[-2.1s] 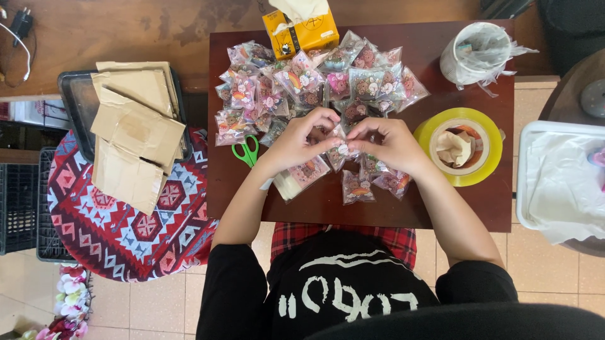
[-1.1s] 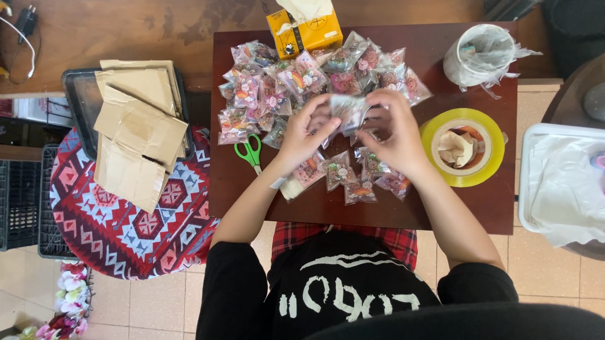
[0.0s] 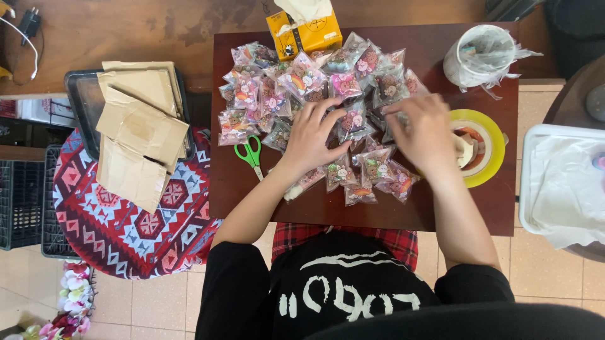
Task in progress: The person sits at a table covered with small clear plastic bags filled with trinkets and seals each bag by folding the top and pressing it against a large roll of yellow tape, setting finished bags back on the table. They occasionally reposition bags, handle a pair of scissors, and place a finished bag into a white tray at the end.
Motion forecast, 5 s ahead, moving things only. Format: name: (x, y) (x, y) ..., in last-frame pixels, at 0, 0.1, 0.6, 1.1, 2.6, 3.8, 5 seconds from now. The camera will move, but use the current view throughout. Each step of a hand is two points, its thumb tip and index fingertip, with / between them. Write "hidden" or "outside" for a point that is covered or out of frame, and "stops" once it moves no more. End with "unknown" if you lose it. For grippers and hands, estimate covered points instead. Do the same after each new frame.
dark trinket bag with pink bunny print: (354, 121) (354, 121) (339, 118) (319, 115) (322, 166) stops
bluish trinket bag: hidden hidden hidden hidden (323, 104) (364, 131) hidden
clear bunny bag with green trinket: hidden hidden hidden hidden hidden (296, 91) (324, 124)
left hand: (348, 143)/(341, 114) (347, 144)/(340, 115) (343, 133)/(330, 98) (324, 109)/(322, 94) (308, 105)/(293, 82) (297, 106)/(287, 78) (313, 109)/(317, 105)
right hand: (393, 116)/(394, 110) (369, 127)/(373, 117) (354, 129)/(363, 100) (341, 120)/(340, 105) (343, 109)/(351, 96) (376, 112)/(375, 106) (341, 121)/(342, 116)

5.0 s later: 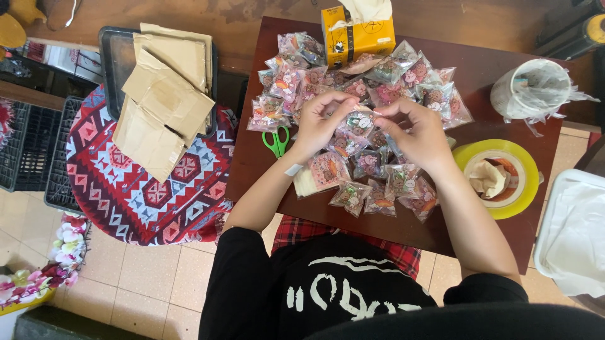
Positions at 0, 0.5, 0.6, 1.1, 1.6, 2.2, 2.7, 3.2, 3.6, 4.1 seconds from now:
clear bunny bag with green trinket: (359, 122) (368, 122) (368, 122) (367, 121) (367, 119) (368, 124) (367, 121) (390, 133) (380, 132) (380, 132)
left hand: (351, 105)/(355, 102) (354, 112)/(353, 108) (354, 115)/(353, 110) (354, 111)/(351, 105) (356, 112)/(355, 97) (355, 118)/(353, 112) (352, 111)/(352, 105) (343, 106)/(332, 90) (342, 102)/(331, 82) (316, 95)/(321, 79)
right hand: (378, 122)/(381, 117) (385, 116)/(383, 108) (385, 117)/(382, 108) (386, 115)/(384, 108) (387, 115)/(386, 110) (386, 120)/(385, 113) (389, 117)/(389, 112) (407, 118)/(409, 116) (397, 119)/(399, 105) (396, 127)/(388, 107)

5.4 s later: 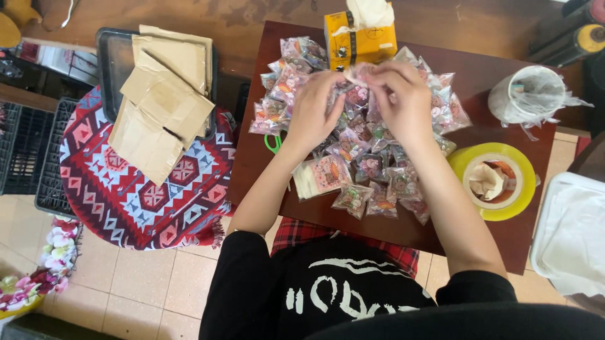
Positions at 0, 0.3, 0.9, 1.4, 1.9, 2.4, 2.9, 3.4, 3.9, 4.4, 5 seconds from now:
pink bunny bag with brown trinket: (359, 76) (370, 103) (387, 117) (390, 133) (424, 137) (436, 135) (446, 133) (446, 133) (446, 133) (446, 133) hidden
pink bunny bag with purple and blue trinket: hidden hidden hidden hidden hidden (327, 111) (327, 111) (364, 129) (385, 117) (383, 118) (397, 132)
left hand: (342, 99)/(340, 81) (358, 111)/(353, 75) (374, 132)/(377, 104) (373, 138)/(381, 122) (337, 98)/(332, 84) (336, 128)/(330, 105) (335, 126)/(329, 93) (376, 150)/(375, 103) (375, 138)/(370, 92) (370, 137)/(372, 102) (350, 113)/(351, 97)
right hand: (370, 85)/(372, 80) (379, 124)/(385, 123) (402, 129)/(404, 125) (402, 133)/(403, 128) (439, 121)/(441, 116) (442, 122)/(447, 115) (442, 122)/(450, 114) (371, 148)/(380, 135) (402, 135)/(403, 135) (402, 133)/(403, 130) (420, 126)/(422, 123)

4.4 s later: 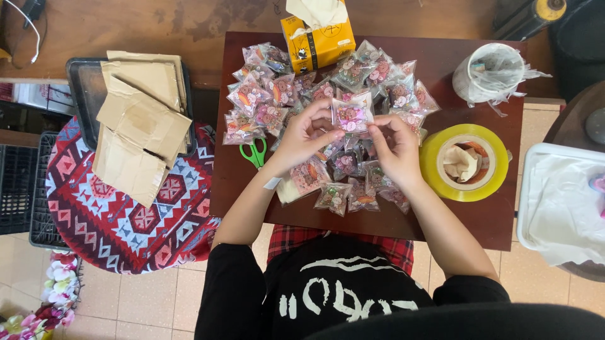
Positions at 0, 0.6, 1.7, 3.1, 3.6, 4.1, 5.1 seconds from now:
pink bunny bag with purple and blue trinket: (351, 115) (366, 128) (333, 122) stops
pink bunny bag with orange trinket: (283, 91) (283, 91) (289, 94) (373, 118) (376, 113) stops
trinket bag with grey checked backing: (323, 93) (323, 93) (323, 93) (323, 93) (316, 94) (356, 115) (357, 139)
left hand: (340, 136)/(338, 101) (318, 115)/(317, 98) (297, 100)/(284, 92) (303, 101)/(297, 88) (303, 96)/(299, 91) (337, 123)/(334, 120) (338, 131)/(334, 127)
right hand: (371, 128)/(371, 125) (387, 120)/(388, 116) (371, 127)/(380, 109) (397, 114)/(403, 104) (393, 115)/(400, 107) (359, 139)/(367, 133) (377, 132)/(381, 128)

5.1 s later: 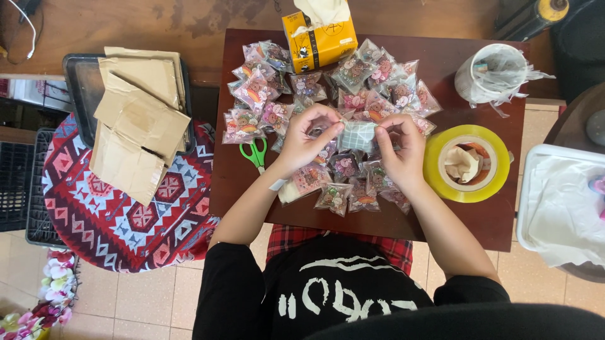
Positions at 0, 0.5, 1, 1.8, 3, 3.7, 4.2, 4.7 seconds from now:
trinket bag with grey checked backing: (358, 137) (358, 137) (358, 137) (418, 141) stops
pink bunny bag with orange trinket: (255, 93) (255, 93) (255, 93) (255, 93) (285, 93) (343, 143) (292, 150) (261, 161)
left hand: (340, 128)/(335, 125) (341, 128)/(341, 123) (342, 127)/(342, 118) (299, 91)/(293, 89) (296, 96)/(279, 71) (338, 135)/(340, 128) (293, 134)/(292, 130) (259, 150)/(259, 145)
right hand: (378, 129)/(382, 126) (379, 128)/(383, 125) (378, 130)/(383, 125) (373, 129)/(376, 122) (368, 137)/(370, 133) (368, 140)/(369, 138) (324, 129)/(325, 125) (285, 144)/(284, 138)

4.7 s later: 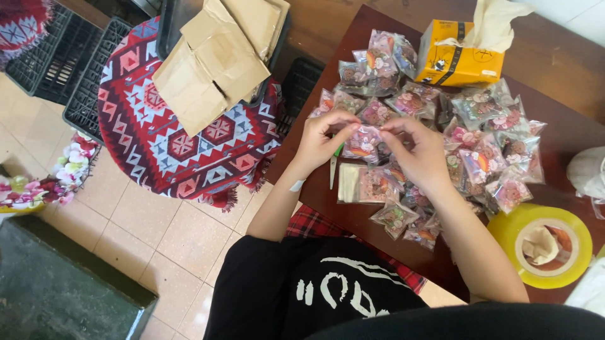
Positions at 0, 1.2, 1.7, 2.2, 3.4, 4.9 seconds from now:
pink bunny bag with orange trinket: (363, 142) (372, 135) (373, 135) (373, 137) (365, 138) (367, 129)
right hand: (386, 135)/(387, 129) (393, 133)/(397, 130) (392, 136)/(394, 132) (393, 135)/(394, 125) (391, 139)/(390, 131) (374, 146)/(379, 123)

